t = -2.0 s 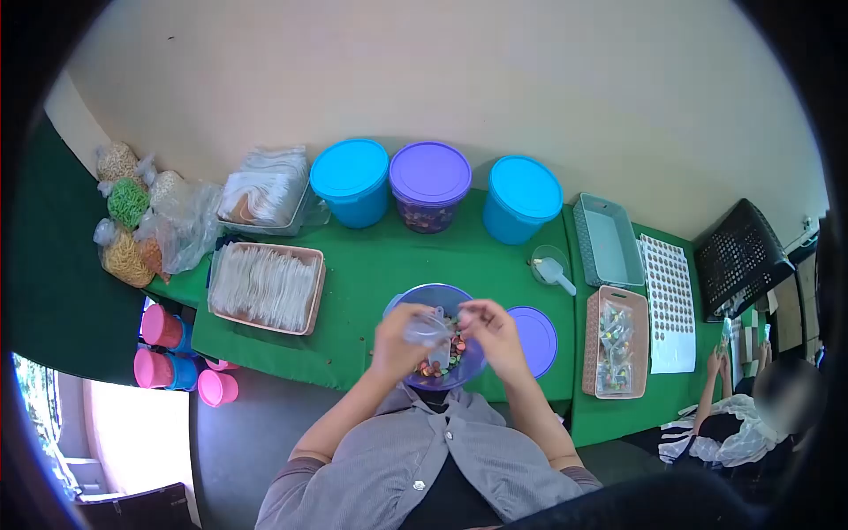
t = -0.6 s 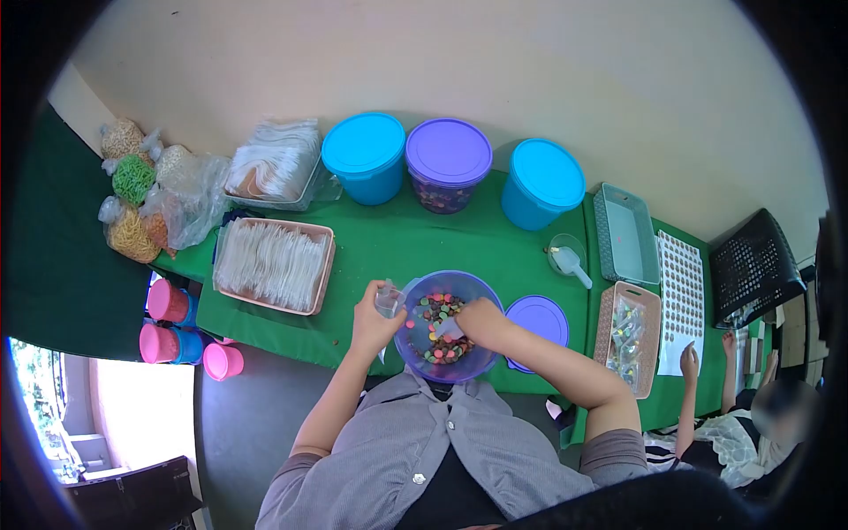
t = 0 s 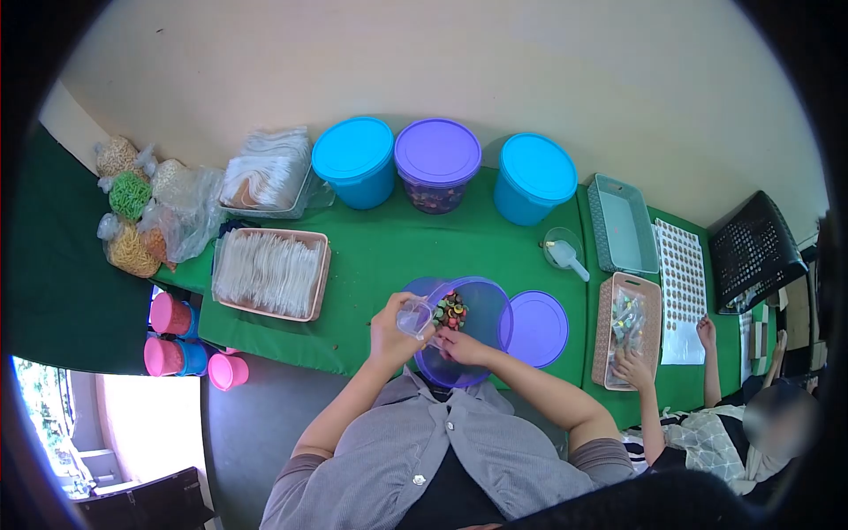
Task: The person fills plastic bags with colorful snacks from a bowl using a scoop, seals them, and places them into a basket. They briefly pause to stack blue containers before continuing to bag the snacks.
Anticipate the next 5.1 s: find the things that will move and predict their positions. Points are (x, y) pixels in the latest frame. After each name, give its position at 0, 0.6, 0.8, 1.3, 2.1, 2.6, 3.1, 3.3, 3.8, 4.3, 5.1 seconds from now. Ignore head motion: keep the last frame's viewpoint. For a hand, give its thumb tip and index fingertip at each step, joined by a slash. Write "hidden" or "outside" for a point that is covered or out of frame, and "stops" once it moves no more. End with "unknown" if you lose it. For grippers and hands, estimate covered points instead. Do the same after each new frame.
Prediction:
open purple snack bucket: (457, 330) (448, 315) stops
clear plastic scoop: (439, 337) (437, 310) (447, 305) (471, 305) (475, 316) (474, 303) (499, 295) (487, 300) (469, 313) hidden hidden
clear zip bag: (413, 318) (387, 306) (380, 305) (372, 304) (443, 314) (442, 311) (441, 307) (426, 298) (429, 316) (458, 333) (457, 343)
left hand: (430, 325)/(415, 299) (405, 307)/(389, 288) (398, 306)/(382, 288) (405, 290)/(379, 271) (459, 333)/(453, 296) (455, 334)/(447, 292) (454, 320)/(440, 285) (443, 303)/(423, 276) (418, 296)/(421, 274) (450, 317)/(461, 298) (452, 319)/(451, 308)
right hand: (438, 339)/(434, 343) (457, 320)/(457, 326) (474, 311)/(475, 323) (501, 298)/(506, 316) (492, 308)/(500, 310) (488, 303)/(487, 286) (532, 290)/(531, 277) (504, 296)/(502, 286) (475, 308)/(479, 301) (476, 310)/(474, 309) (475, 317)/(472, 311)

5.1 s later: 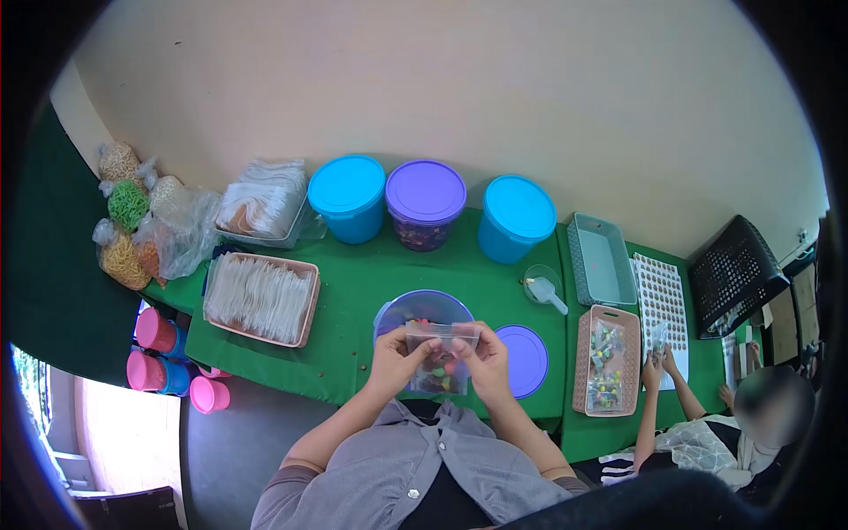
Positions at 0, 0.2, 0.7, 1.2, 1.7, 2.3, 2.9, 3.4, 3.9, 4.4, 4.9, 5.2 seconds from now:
open purple snack bucket: (427, 341) (427, 341) (427, 341) (427, 341) (427, 341) (427, 341) (427, 341) (427, 341) (427, 341) (427, 341) (437, 355) (446, 356)
clear zip bag: (440, 358) (440, 359) (444, 374) (605, 343) (603, 339) (603, 345) (603, 345) (603, 345) (603, 345) (603, 345) hidden hidden
clear zip bag: hidden hidden hidden hidden (292, 291) (398, 299) (418, 358) (392, 341) (389, 342) (331, 321) (385, 334) (406, 340)
left hand: (435, 343)/(435, 334) (436, 343)/(438, 338) (423, 336)/(440, 337) (300, 322)/(294, 313) (273, 309)/(270, 307) (415, 333)/(401, 321) (432, 369)/(424, 337) (415, 345)/(392, 326) (362, 329)/(354, 312) (360, 311)/(334, 302) (402, 343)/(387, 323) (417, 349)/(410, 326)
right hand: (457, 340)/(454, 334) (448, 345)/(447, 342) (474, 349)/(459, 349) (606, 350)/(612, 347) (599, 330)/(611, 329) (439, 333)/(435, 324) (425, 372)/(437, 374) (445, 346)/(453, 339) (415, 356)/(435, 309) (468, 315)/(455, 325) (428, 327)/(424, 328) (418, 335)/(415, 327)

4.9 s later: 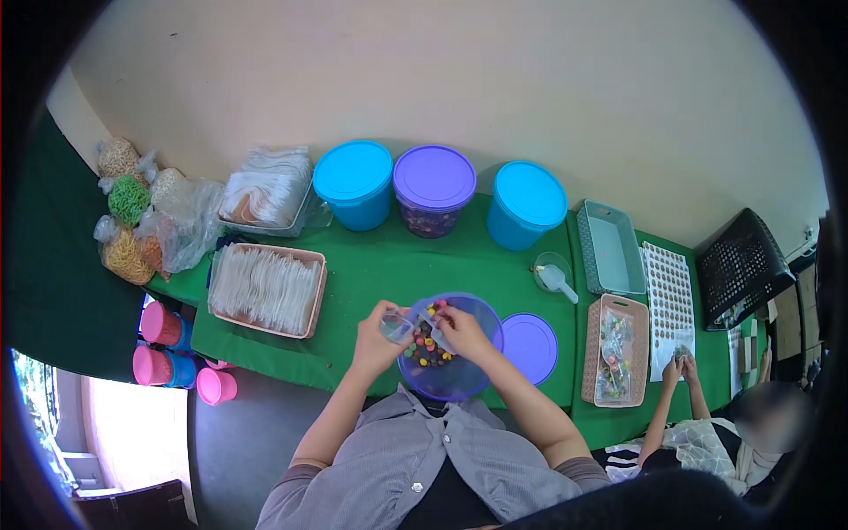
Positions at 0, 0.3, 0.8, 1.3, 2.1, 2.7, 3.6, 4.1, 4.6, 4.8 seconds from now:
open purple snack bucket: (449, 346) (458, 347) (461, 341) (464, 347) (460, 345) (428, 329) stops
clear plastic scoop: (440, 334) (443, 349) (462, 311) (463, 339) (450, 329) (463, 321) (475, 311) (462, 320) (487, 306) (494, 303)
clear zip bag: (396, 326) (417, 332) (416, 320) (426, 328) (414, 324) (366, 315) (425, 313) (433, 322) (436, 318) (430, 316)
left hand: (413, 334)/(398, 315) (429, 341)/(422, 318) (428, 330)/(422, 308) (437, 337)/(431, 316) (426, 333)/(418, 311) (384, 311)/(369, 297) (442, 324)/(431, 295) (445, 344)/(446, 306) (446, 330)/(443, 299) (441, 323)/(443, 295)
right hand: (439, 317)/(435, 317) (428, 324)/(425, 316) (469, 327)/(470, 320) (478, 347)/(475, 340) (461, 339)/(453, 344) (485, 325)/(484, 345) (506, 314)/(503, 330) (473, 318)/(475, 300) (499, 305)/(502, 288) (510, 298)/(512, 281)

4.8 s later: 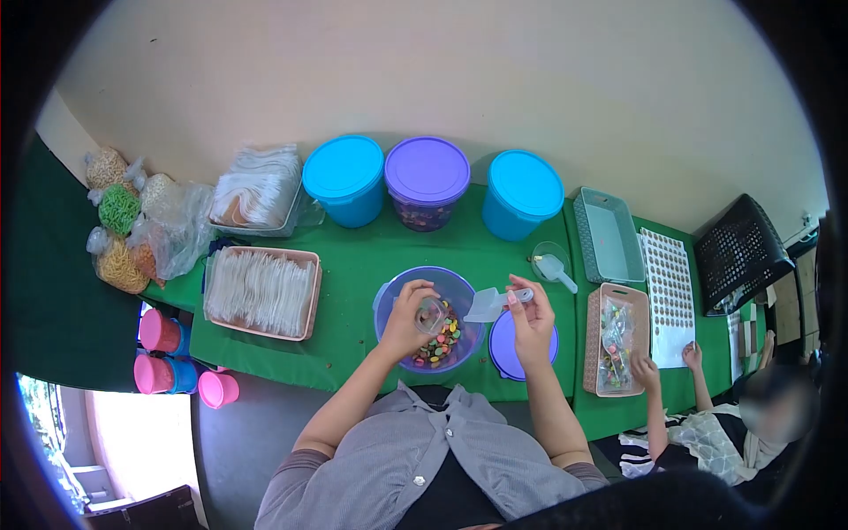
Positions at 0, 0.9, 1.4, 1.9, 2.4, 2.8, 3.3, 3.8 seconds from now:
clear plastic scoop: (493, 303) (452, 325) (428, 346) (419, 331) (410, 352) (415, 337) (475, 320) (460, 343)
clear zip bag: (428, 315) (399, 302) (370, 352) (359, 376) (337, 376) (304, 353) (372, 341) (423, 351)
left hand: (440, 322)/(440, 294) (373, 282)/(372, 266) (351, 319)/(359, 294) (345, 376)/(394, 341) (315, 384)/(379, 343) (257, 337)/(338, 297) (403, 364)/(387, 303) (446, 366)/(430, 315)
right hand: (509, 296)/(511, 279) (460, 326)/(451, 312) (432, 329)/(423, 323) (437, 309)/(432, 307) (419, 326)/(413, 333) (442, 310)/(431, 314) (543, 306)/(524, 298) (514, 330)/(498, 320)

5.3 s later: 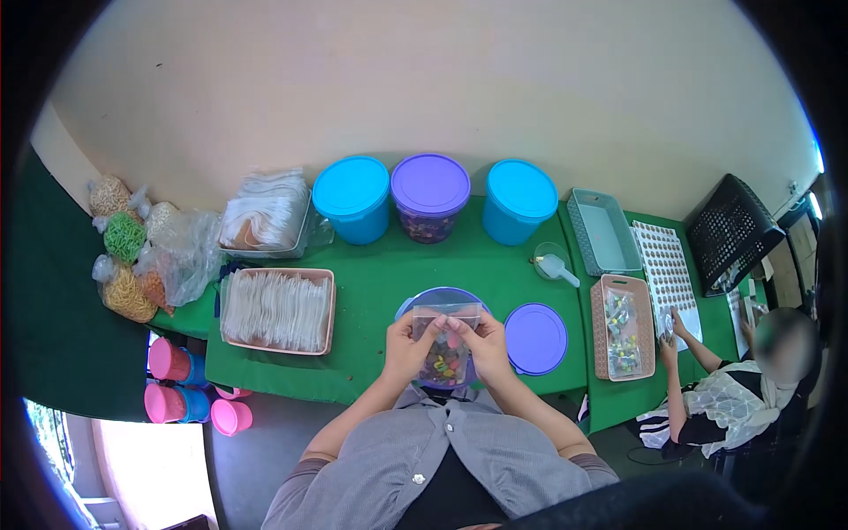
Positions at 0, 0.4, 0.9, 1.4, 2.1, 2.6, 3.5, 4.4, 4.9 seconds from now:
clear zip bag: (444, 346) (443, 354) (498, 311) (623, 321) (625, 319) (625, 319) (625, 319) hidden hidden
clear zip bag: hidden hidden hidden hidden (403, 288) (445, 328) (437, 349) (389, 338) (382, 328)
left hand: (441, 320)/(442, 319) (437, 321)/(441, 320) (390, 298)/(403, 296) (317, 330)/(313, 328) (406, 315)/(398, 317) (427, 354)/(399, 324) (450, 357)/(441, 337) (389, 329)/(359, 308) (388, 319)/(352, 301)
right hand: (452, 323)/(449, 318) (455, 325)/(453, 325) (533, 292)/(521, 289) (641, 340)/(639, 333) (454, 318)/(447, 309) (470, 318)/(489, 334) (457, 352)/(464, 339) (454, 333)/(449, 344) (428, 341)/(426, 310)

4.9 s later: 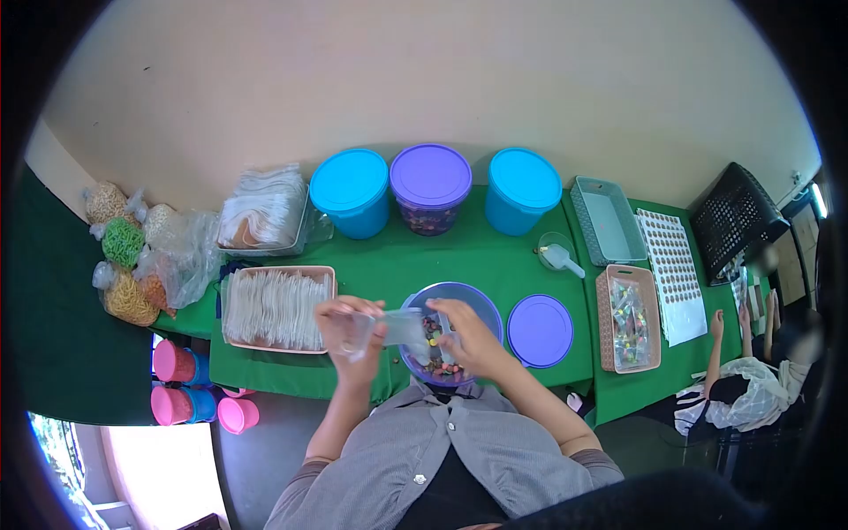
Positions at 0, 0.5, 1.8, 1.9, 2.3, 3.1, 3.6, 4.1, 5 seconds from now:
open purple snack bucket: (450, 334) (450, 334) (464, 324) (463, 322) (461, 323) (444, 306) (434, 299) stops
clear plastic scoop: (448, 343) (453, 350) (462, 319) (459, 323) (436, 314) (439, 293) (466, 287) (478, 292) (475, 263)
clear zip bag: (384, 331) (391, 322) (423, 314) (421, 315) (413, 317) (380, 303) (364, 304) (431, 295) (433, 290)
left hand: (391, 324)/(353, 306) (407, 328)/(386, 307) (434, 316)/(418, 298) (435, 315)/(418, 297) (430, 317)/(408, 303) (398, 300)/(376, 290) (385, 292)/(355, 285) (445, 313)/(441, 272) (450, 305)/(438, 265)
right hand: (433, 342)/(429, 310) (457, 340)/(448, 328) (480, 329)/(480, 323) (475, 333)/(474, 330) (435, 321)/(429, 322) (456, 307)/(449, 309) (492, 288)/(488, 296) (507, 289)/(509, 290) (490, 261)/(493, 236)

